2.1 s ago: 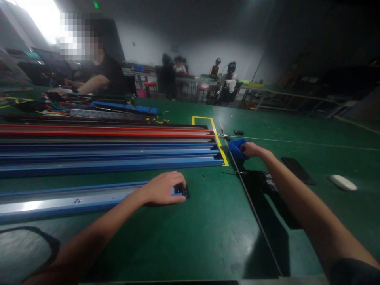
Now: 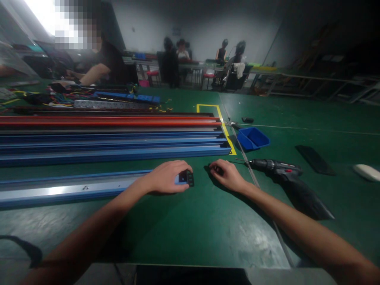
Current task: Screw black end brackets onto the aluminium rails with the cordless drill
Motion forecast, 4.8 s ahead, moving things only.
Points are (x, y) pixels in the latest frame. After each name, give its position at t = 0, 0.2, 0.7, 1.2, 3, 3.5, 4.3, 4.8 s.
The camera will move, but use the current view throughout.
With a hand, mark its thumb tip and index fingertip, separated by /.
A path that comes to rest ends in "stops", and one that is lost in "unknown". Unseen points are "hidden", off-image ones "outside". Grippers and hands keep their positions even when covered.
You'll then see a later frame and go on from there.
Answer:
black cordless drill: (288, 175) (288, 175) (288, 175) (288, 175) (289, 175) (284, 185) (272, 209) (268, 207)
left hand: (187, 186)/(192, 174) (187, 186)/(192, 174) (188, 189)/(193, 169) (184, 166)/(189, 167) (177, 157)/(178, 157) (177, 156)/(178, 159) stops
right hand: (212, 171)/(210, 170) (213, 170)/(210, 170) (214, 173)/(209, 174) (213, 170)/(210, 173) (285, 185)/(291, 183) unknown

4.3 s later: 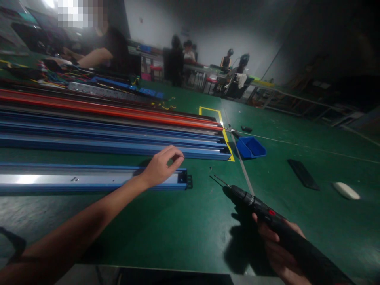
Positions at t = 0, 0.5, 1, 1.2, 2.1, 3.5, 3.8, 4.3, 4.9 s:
black cordless drill: (270, 218) (265, 215) (254, 204) (257, 190) (243, 177) stops
left hand: (182, 158)/(182, 161) (182, 158)/(181, 161) (187, 168)/(189, 167) (189, 172)/(192, 172) (180, 164)/(180, 166) (178, 160)/(178, 162) stops
right hand: (276, 220)/(259, 217) (275, 222)/(251, 212) (254, 203)/(242, 200) (252, 187)/(242, 184) (235, 175)/(224, 182) (237, 176)/(228, 188) (236, 176)/(228, 188) (237, 179)/(228, 188) (236, 179)/(228, 189)

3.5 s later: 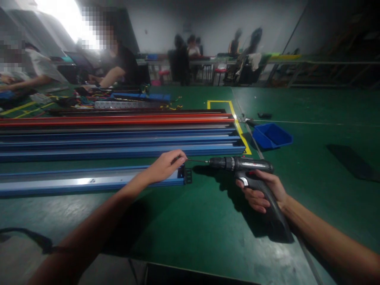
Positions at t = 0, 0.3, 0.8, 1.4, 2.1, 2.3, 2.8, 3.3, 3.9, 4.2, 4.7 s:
black cordless drill: (252, 172) (252, 172) (252, 172) (253, 172) (253, 173) (254, 171) (263, 167) (261, 168) (258, 172) stops
left hand: (185, 159)/(186, 161) (184, 159)/(186, 160) (185, 160)/(186, 162) (184, 159)/(186, 161) (185, 161)/(187, 160) (182, 157)/(186, 157) (186, 184)/(187, 168) (186, 182)/(186, 165) (185, 182)/(186, 166) (185, 183)/(187, 164) (184, 166)/(193, 164)
right hand: (253, 171)/(242, 185) (251, 171)/(242, 185) (252, 175)/(242, 186) (252, 175)/(242, 186) (252, 177)/(240, 186) (254, 174)/(243, 185) (264, 179)/(245, 177) (262, 168)/(248, 178) (263, 175)/(249, 188) (262, 183)/(249, 191) (259, 178)/(250, 190)

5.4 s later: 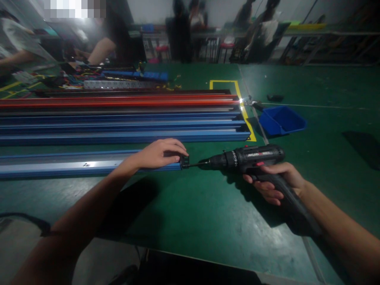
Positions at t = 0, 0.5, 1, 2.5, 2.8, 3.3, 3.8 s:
right hand: (261, 167)/(250, 179) (261, 168)/(250, 180) (258, 167)/(248, 180) (257, 167)/(248, 180) (255, 169)/(248, 181) (257, 177)/(241, 183) (259, 181)/(246, 184)

